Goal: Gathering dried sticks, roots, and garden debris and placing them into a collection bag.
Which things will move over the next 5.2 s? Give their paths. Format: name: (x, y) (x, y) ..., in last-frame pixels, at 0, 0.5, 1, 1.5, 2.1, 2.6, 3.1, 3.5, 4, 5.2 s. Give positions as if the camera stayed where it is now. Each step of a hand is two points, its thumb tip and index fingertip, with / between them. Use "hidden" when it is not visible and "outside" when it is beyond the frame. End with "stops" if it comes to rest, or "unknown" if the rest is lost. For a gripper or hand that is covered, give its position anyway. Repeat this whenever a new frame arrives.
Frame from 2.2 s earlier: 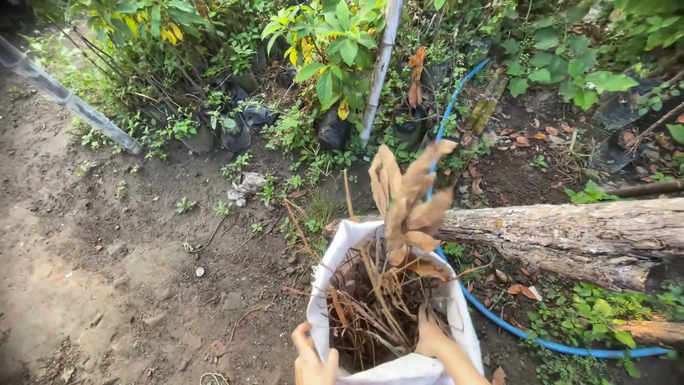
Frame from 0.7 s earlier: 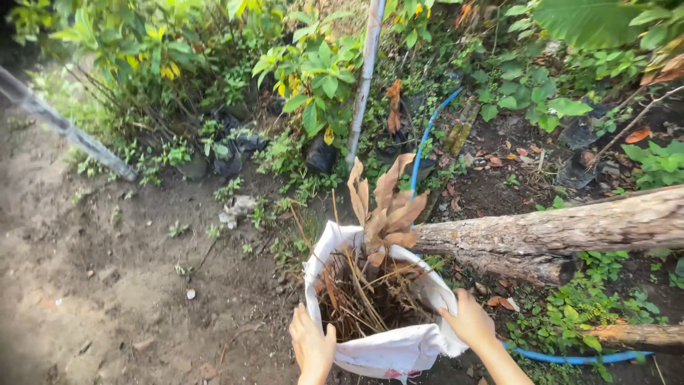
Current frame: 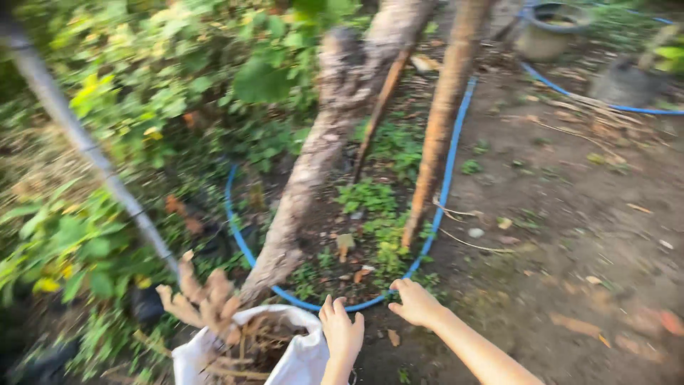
left hand: (358, 315)/(342, 299) (557, 270)/(543, 248) (645, 220)/(630, 200) (677, 129)/(667, 113) outside outside (681, 24)/(677, 17) (657, 42)/(652, 37) (654, 24)/(649, 22) (582, 120)/(578, 120)
right hand: (390, 307)/(394, 288) (639, 280)/(648, 266) outside outside outside outside outside outside outside (592, 124)/(595, 123)

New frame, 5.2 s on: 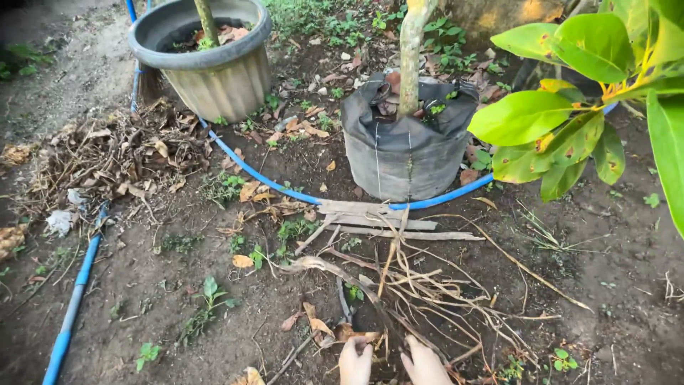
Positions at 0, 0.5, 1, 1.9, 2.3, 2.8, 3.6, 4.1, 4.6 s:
bundle of dried sticks and roots: (379, 305) (359, 294) (334, 312) (236, 373) (279, 347) (267, 357) outside outside (51, 333)
left hand: (371, 344)/(364, 338) (369, 298)/(360, 292) (337, 316)/(333, 303) (240, 351)/(233, 354) (289, 337)/(279, 319) (273, 341)/(264, 336) outside outside (19, 321)/(23, 321)
right hand: (402, 357)/(408, 342) (381, 347)/(393, 324) (444, 232)/(435, 241) outside (392, 325)/(399, 319) (287, 364)/(279, 348) outside/(231, 374) outside (145, 271)/(170, 258)

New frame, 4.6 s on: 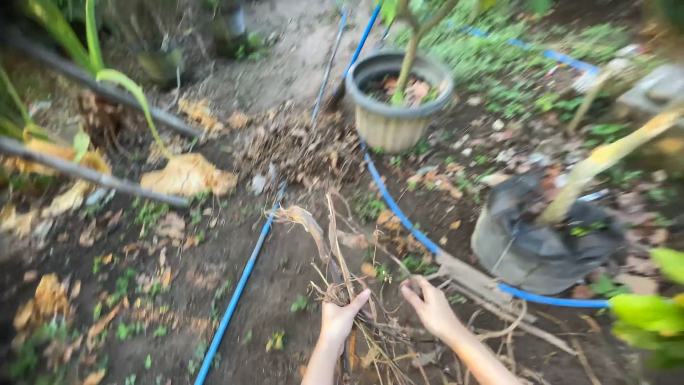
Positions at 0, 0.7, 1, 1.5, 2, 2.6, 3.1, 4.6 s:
bundle of dried sticks and roots: (344, 294) (616, 162) (648, 228) (590, 149) outside hidden hidden hidden
left hand: (366, 295)/(357, 291) outside/(639, 127) outside/(674, 158) (603, 16)/outside unknown
right hand: (404, 291)/(407, 286) (676, 236)/(681, 185) outside unknown

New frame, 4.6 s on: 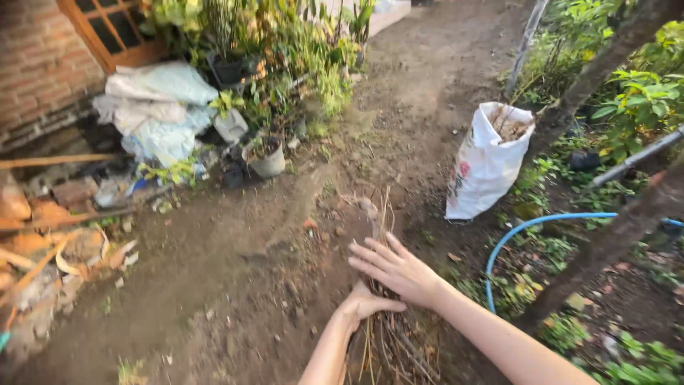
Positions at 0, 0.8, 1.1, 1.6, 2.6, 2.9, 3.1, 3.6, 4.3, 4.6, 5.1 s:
white woven sack: (489, 160) (489, 160) (489, 160) (489, 160) (491, 164) (496, 168) (496, 175) (494, 170) (499, 172) (497, 173) (499, 178)
bundle of dried sticks and roots: (383, 289) (398, 150) (447, 94) (496, 99) (560, 70) (557, 83) (551, 95) (553, 105) (513, 134) (521, 132) (518, 183)
left hand: (404, 306)/(380, 257) (404, 163)/(400, 152) (450, 107)/(446, 92) (475, 112)/(468, 106) (480, 117)/(479, 117) (491, 116)/(489, 116) (483, 124)/(485, 117) (476, 122)/(489, 109) (474, 126)/(488, 116) (472, 127)/(486, 114) (472, 130)/(484, 122)
right hand: (384, 282)/(354, 251) (381, 146)/(391, 140) (435, 89)/(440, 86) (479, 97)/(483, 95) (546, 58)/(559, 57) (546, 75)/(554, 76) (543, 89)/(552, 91) (546, 97)/(556, 100) (494, 135)/(503, 137) (500, 131)/(508, 134) (485, 181)/(494, 182)

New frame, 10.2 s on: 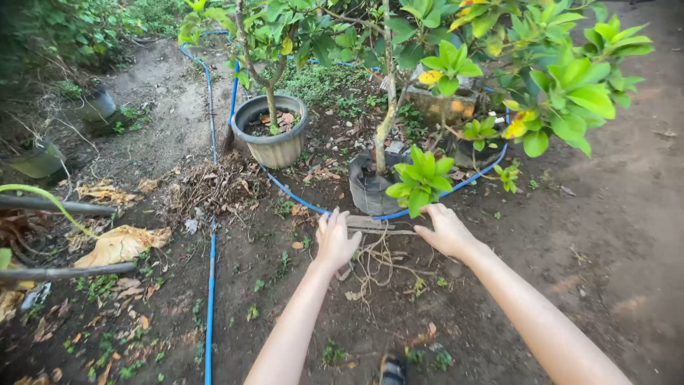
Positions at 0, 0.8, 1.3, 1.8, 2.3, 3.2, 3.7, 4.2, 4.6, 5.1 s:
tangle of thin curly roots: (379, 265) (379, 265) (377, 265) (345, 260) (306, 269) (315, 273) (326, 244) (367, 194) (446, 203) outside
handful of short sticks and bark: hidden (377, 254) (377, 254) (377, 254) (377, 254) (365, 265) (378, 240) (402, 194) (472, 201) outside
left hand: (359, 235)/(345, 212) (353, 246)/(348, 240) (362, 278)/(359, 276) (349, 264)/(349, 264) (314, 278)/(315, 284) (317, 284)/(316, 291) (323, 251)/(323, 257) (358, 205)/(357, 214) (426, 210)/(419, 218) outside
right hand: (417, 228)/(422, 208) (390, 242)/(394, 240) (369, 286)/(376, 280) (362, 269)/(358, 265) (348, 260)/(364, 243) (356, 270)/(355, 262) (371, 245)/(377, 243) (392, 192)/(389, 196) (448, 184)/(460, 190) outside

